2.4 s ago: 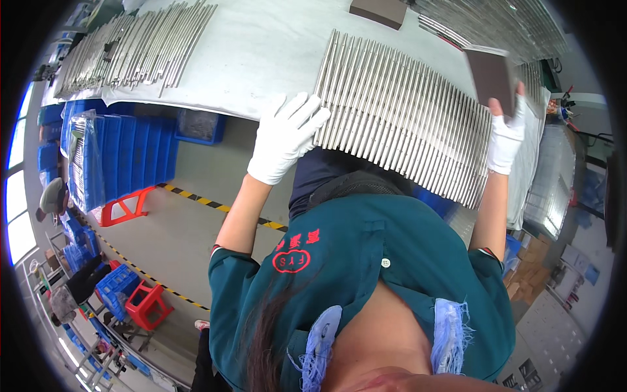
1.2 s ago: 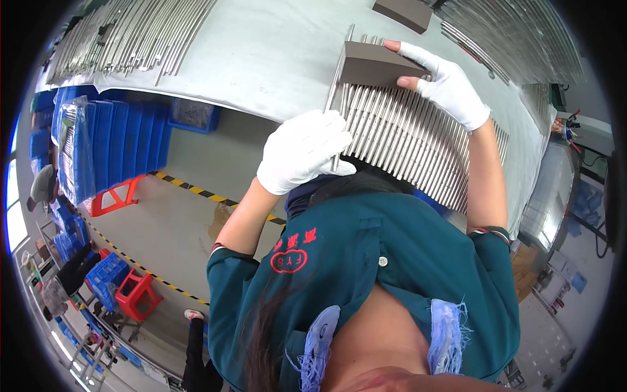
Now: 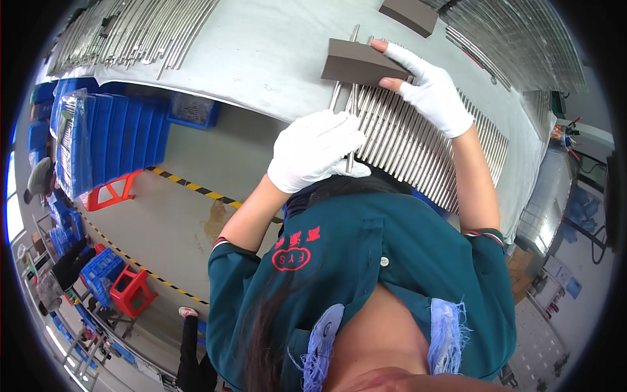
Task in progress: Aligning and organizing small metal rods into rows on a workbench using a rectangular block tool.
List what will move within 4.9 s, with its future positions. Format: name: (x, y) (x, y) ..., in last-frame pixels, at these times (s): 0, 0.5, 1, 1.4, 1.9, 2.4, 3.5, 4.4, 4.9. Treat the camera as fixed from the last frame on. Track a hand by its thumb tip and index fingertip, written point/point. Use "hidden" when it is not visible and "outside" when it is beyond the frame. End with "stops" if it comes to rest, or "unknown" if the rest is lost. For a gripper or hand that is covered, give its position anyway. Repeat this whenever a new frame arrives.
dark brown rectangular block: (362, 64) (402, 77) (392, 74) (373, 69) (361, 66) (388, 68) (459, 75) (486, 118) (462, 115)
long row of metal rods: (423, 137) (423, 137) (423, 137) (423, 137) (423, 137) (423, 137) (423, 137) (418, 125) (420, 124)
left hand: (361, 169)/(359, 138) (361, 169)/(358, 139) (366, 170)/(362, 137) (367, 168)/(361, 136) (365, 168)/(362, 137) (363, 170)/(358, 137) (351, 164)/(347, 133) (339, 160)/(345, 95) (314, 142)/(340, 108)
right hand: (383, 82)/(375, 44) (426, 92)/(414, 57) (407, 92)/(399, 54) (397, 91)/(387, 51) (388, 84)/(380, 45) (406, 82)/(394, 46) (468, 98)/(485, 64) (488, 135)/(509, 116) (461, 137)/(484, 112)

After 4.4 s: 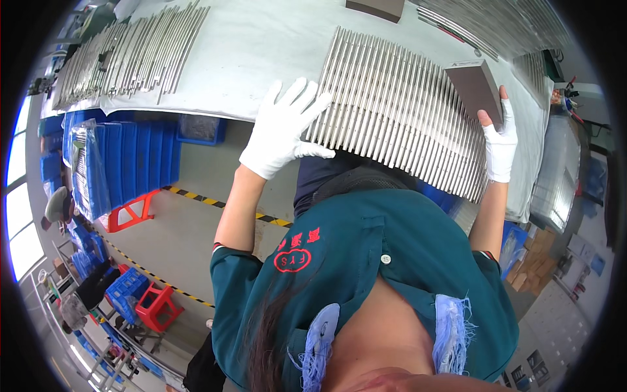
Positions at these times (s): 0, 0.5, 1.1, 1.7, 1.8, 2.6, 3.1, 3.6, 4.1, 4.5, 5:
dark brown rectangular block: (476, 92) (451, 94) (446, 96) (447, 94) (447, 94) (447, 93) (446, 93) (446, 93) (446, 93) (407, 62) (360, 61)
metal rod: hidden hidden hidden hidden hidden (323, 88) (322, 87) (320, 86) (321, 86) (320, 100) (325, 103)
metal rod: (324, 80) (323, 80) (323, 81) (322, 81) (322, 80) (317, 80) (316, 79) (313, 79) stops
left hand: (332, 156)/(328, 94) (309, 143)/(326, 106) (311, 139)/(316, 113) (319, 145)/(330, 121) (312, 141)/(328, 121) (317, 144)/(321, 118) (316, 143)/(321, 115) (313, 141)/(321, 115) (314, 142)/(321, 117) (332, 160)/(328, 131) (334, 162)/(332, 137)
right hand: (480, 110)/(500, 86) (453, 116)/(472, 87) (448, 121)/(464, 88) (448, 120)/(465, 88) (448, 120)/(465, 89) (448, 119)/(465, 88) (447, 120)/(464, 87) (447, 120)/(463, 88) (447, 119)/(463, 88) (422, 91)/(430, 45) (381, 72)/(355, 36)

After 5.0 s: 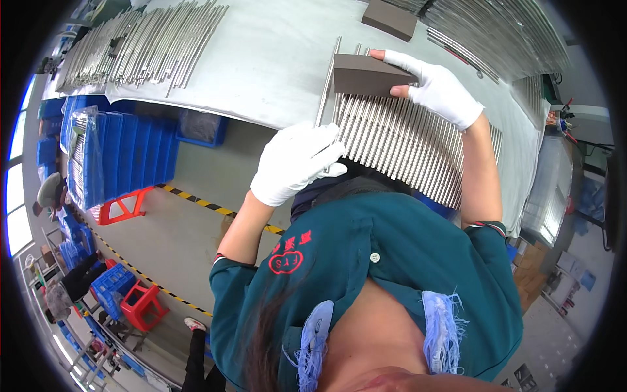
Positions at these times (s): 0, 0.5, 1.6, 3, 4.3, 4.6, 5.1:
dark brown rectangular block: (372, 75) (346, 76) (370, 77) (422, 106) stops
metal rod: (335, 113) (326, 112) (337, 114) (329, 105) (380, 93) (472, 42) (461, 47)
left hand: (339, 171)/(339, 147) (337, 167)/(330, 142) (347, 156)/(334, 135) (322, 151)/(321, 175) (373, 151)/(375, 182) (279, 129)/(303, 147) (259, 131)/(283, 138)
right hand: (390, 87)/(370, 52) (366, 92)/(352, 54) (385, 98)/(379, 57) (430, 131)/(443, 94) (388, 117)/(366, 106) (489, 75)/(490, 66) (485, 65)/(488, 57)

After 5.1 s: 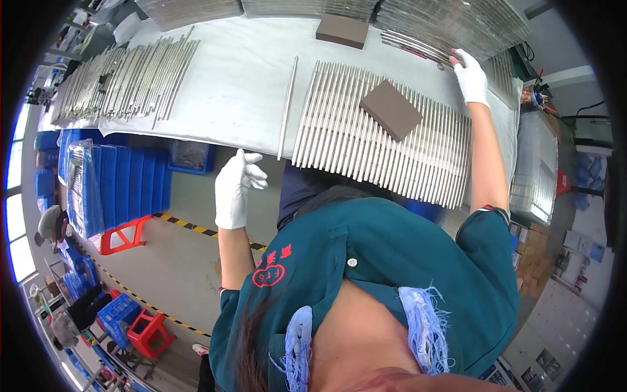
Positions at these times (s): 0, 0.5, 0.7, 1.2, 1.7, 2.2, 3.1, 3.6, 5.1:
dark brown rectangular block: (391, 110) (388, 108) (406, 106) (405, 131) (472, 110) (508, 117) (500, 110) stops
metal rod: (287, 108) (291, 93) hidden hidden hidden hidden hidden hidden hidden
left hand: (234, 152)/(258, 157) (297, 102)/(292, 93) (317, 122)/(307, 102) (313, 181)/(299, 112) (325, 180)/(306, 114) (331, 179)/(312, 115) (373, 195)/(386, 143) (388, 200)/(405, 154) (385, 199)/(405, 159)
right hand: (449, 58)/(452, 49) (386, 135)/(405, 95) (401, 128)/(423, 93) (408, 161)/(420, 111) (460, 127)/(488, 109) (496, 121)/(517, 125) (486, 117)/(510, 118) stops

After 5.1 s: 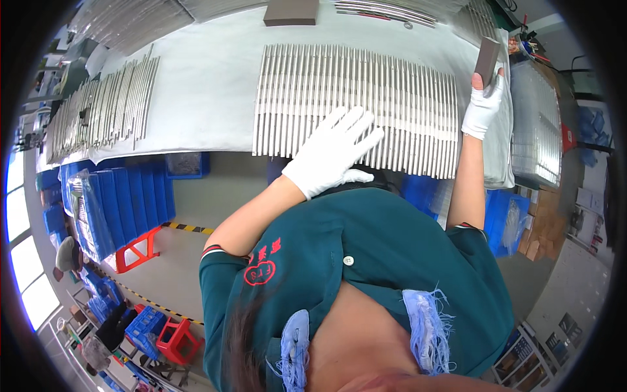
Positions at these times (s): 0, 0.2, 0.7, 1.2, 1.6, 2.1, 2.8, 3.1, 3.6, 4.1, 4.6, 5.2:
dark brown rectangular block: (487, 62) (487, 61) (487, 61) (476, 58) (482, 56) (444, 53) (272, 93) (277, 91) (408, 47) (494, 60) stops
long row of metal rods: (358, 108) (354, 108) (350, 104) (347, 104) (345, 102) (343, 103) (343, 103) (343, 103) (343, 103) (349, 102) stops
small bunch of metal rods: hidden hidden hidden hidden hidden hidden hidden hidden hidden (264, 96) (250, 98) (254, 98)
left hand: (369, 178)/(382, 132) (346, 171)/(353, 119) (208, 112)/(221, 83) (203, 116)/(235, 86) (213, 111)/(241, 83) (268, 132)/(252, 105) (265, 150)/(269, 128) (266, 149)/(272, 129) (271, 154)/(271, 127) (313, 165)/(289, 112) (288, 165)/(255, 117) (295, 172)/(265, 119)
right hand: (471, 70)/(499, 68) (473, 71)/(499, 68) (473, 69)/(500, 69) (462, 73)/(484, 61) (466, 69)/(488, 58) (434, 75)/(453, 47) (301, 115)/(273, 102) (303, 111)/(276, 99) (405, 80)/(418, 43) (481, 61)/(506, 66) unknown

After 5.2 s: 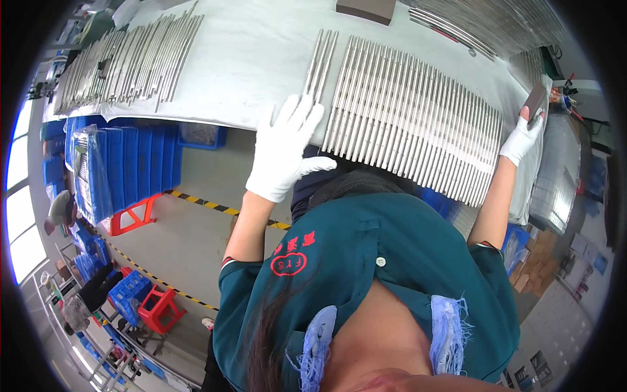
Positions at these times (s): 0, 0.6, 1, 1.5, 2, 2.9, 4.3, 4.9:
long row of metal rods: (411, 116) (417, 118) (433, 124) (433, 124) (433, 124) (433, 124) (443, 131) (449, 133)
small bunch of metal rods: (315, 82) (283, 81) stops
small bunch of metal rods: hidden (346, 91) (323, 85) (342, 89) (304, 84) stops
small bunch of metal rods: hidden hidden hidden hidden (361, 98) (338, 91) (318, 88) (318, 88)
left hand: (338, 168)/(317, 106) (369, 182)/(361, 116) (339, 165)/(316, 104) (363, 184)/(352, 118) (366, 177)/(353, 114) (345, 174)/(332, 113) (380, 187)/(394, 129) (376, 190)/(388, 130)

